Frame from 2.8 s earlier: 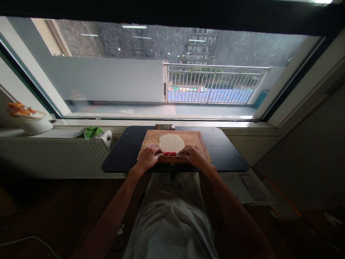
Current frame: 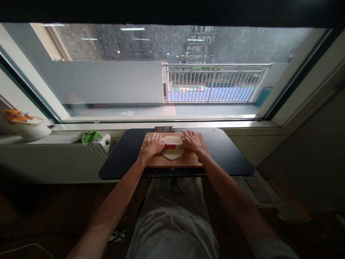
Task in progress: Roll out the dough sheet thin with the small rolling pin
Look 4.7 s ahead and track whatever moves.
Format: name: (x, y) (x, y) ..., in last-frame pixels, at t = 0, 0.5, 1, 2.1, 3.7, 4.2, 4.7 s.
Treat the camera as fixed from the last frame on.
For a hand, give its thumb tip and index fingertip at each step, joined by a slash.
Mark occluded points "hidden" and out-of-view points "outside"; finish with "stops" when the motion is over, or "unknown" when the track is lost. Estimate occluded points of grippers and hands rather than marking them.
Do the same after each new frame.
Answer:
small wooden rolling pin with red label: (172, 146) (173, 148) (173, 150) (173, 153) (171, 141) (170, 144) (172, 147)
left hand: (162, 140)/(161, 135) (163, 143)/(162, 141) (162, 149)/(161, 142) (163, 154)/(162, 148) (163, 137)/(163, 131) (163, 139)/(160, 130) (162, 142)/(159, 133)
right hand: (183, 136)/(182, 130) (182, 141)/(182, 132) (184, 146)/(184, 136) (183, 148)/(185, 137) (179, 134)/(178, 128) (179, 139)/(178, 130) (180, 143)/(180, 133)

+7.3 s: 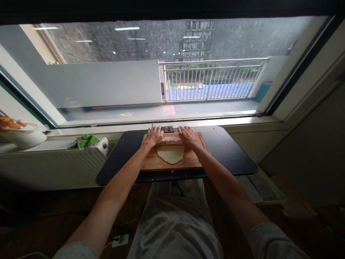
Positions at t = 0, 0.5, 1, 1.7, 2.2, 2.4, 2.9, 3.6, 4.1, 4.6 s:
small wooden rolling pin with red label: (171, 142) (171, 145) (171, 148) (170, 155) (171, 155) (170, 150) (171, 144) (171, 140) (171, 142) (172, 147)
left hand: (163, 133)/(162, 126) (163, 138)/(161, 131) (160, 143)/(159, 135) (160, 156)/(159, 144) (161, 157)/(159, 146) (161, 149)/(157, 141) (159, 137)/(155, 127) (163, 127)/(158, 121) (163, 137)/(159, 128) (163, 146)/(163, 140)
right hand: (179, 129)/(179, 129) (178, 138)/(179, 130) (179, 143)/(179, 133) (179, 152)/(179, 140) (179, 153)/(179, 142) (177, 147)/(177, 136) (173, 133)/(175, 125) (172, 121)/(173, 116) (171, 134)/(171, 126) (171, 146)/(170, 142)

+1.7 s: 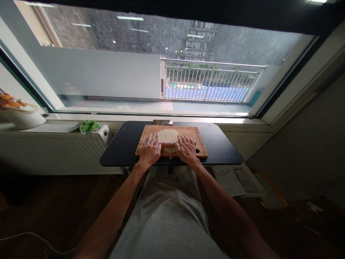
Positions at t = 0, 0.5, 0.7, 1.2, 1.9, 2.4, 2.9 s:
small wooden rolling pin with red label: (169, 145) (170, 145) (169, 141) (170, 136) (170, 133) (170, 134) (170, 139)
left hand: (160, 144)/(159, 135) (161, 145)/(159, 136) (160, 139)/(158, 132) (160, 128)/(156, 119) (163, 120)/(159, 114) (163, 129)/(159, 120) (163, 137)/(163, 132)
right hand: (177, 142)/(178, 133) (177, 143)/(177, 134) (176, 138)/(176, 129) (173, 126)/(175, 119) (172, 115)/(174, 110) (170, 127)/(171, 120) (170, 137)/(170, 134)

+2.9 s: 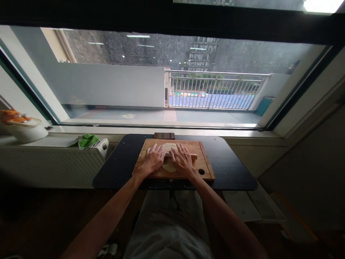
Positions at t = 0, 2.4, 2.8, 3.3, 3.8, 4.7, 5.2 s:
small wooden rolling pin with red label: (171, 155) (192, 145) (197, 146) (189, 145) (170, 148) stops
flat dough sheet: (169, 157) hidden (179, 142) (172, 152) stops
right hand: (171, 154)/(171, 149) (198, 152)/(195, 144) (201, 152)/(200, 143) (193, 151)/(190, 144) (177, 146)/(175, 144) (178, 143)/(176, 138) (176, 146)/(177, 140)

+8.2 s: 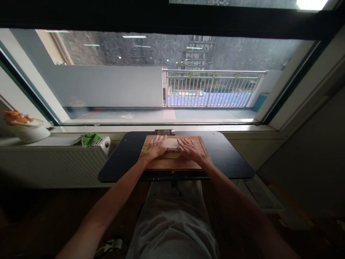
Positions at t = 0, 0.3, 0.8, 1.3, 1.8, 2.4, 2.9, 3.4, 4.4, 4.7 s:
left hand: (164, 144)/(167, 136) (164, 148)/(167, 139) (163, 151)/(165, 141) (164, 148)/(165, 140) (165, 139)/(164, 132) (165, 141)/(164, 133) (164, 143)/(163, 134) (164, 141)/(163, 134) stops
right hand: (179, 147)/(177, 139) (178, 153)/(176, 145) (178, 160)/(177, 149) (178, 153)/(177, 145) (178, 139)/(178, 133) (181, 139)/(180, 132) (179, 144)/(177, 135) (181, 146)/(180, 137) (173, 156)/(177, 144) (169, 161)/(173, 149)

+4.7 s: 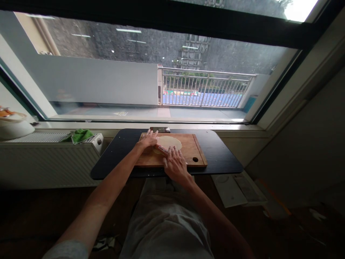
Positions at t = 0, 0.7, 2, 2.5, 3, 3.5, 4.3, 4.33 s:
small wooden rolling pin with red label: (163, 150) (164, 148) (167, 147) (168, 147) (169, 152) (168, 151) (169, 146) (169, 146)
left hand: (158, 138)/(157, 131) (157, 138)/(158, 132) (155, 142)/(151, 135) (156, 145)/(150, 138) (156, 149)/(152, 142) (154, 144)/(152, 137) (156, 135)/(154, 129) (156, 135)/(154, 129)
right hand: (164, 158)/(169, 146) (172, 147)/(170, 141) (174, 141)/(169, 136) (171, 138)/(173, 131) (175, 143)/(172, 136) (178, 148)/(179, 140) (178, 138)/(177, 136) (179, 138)/(177, 136)

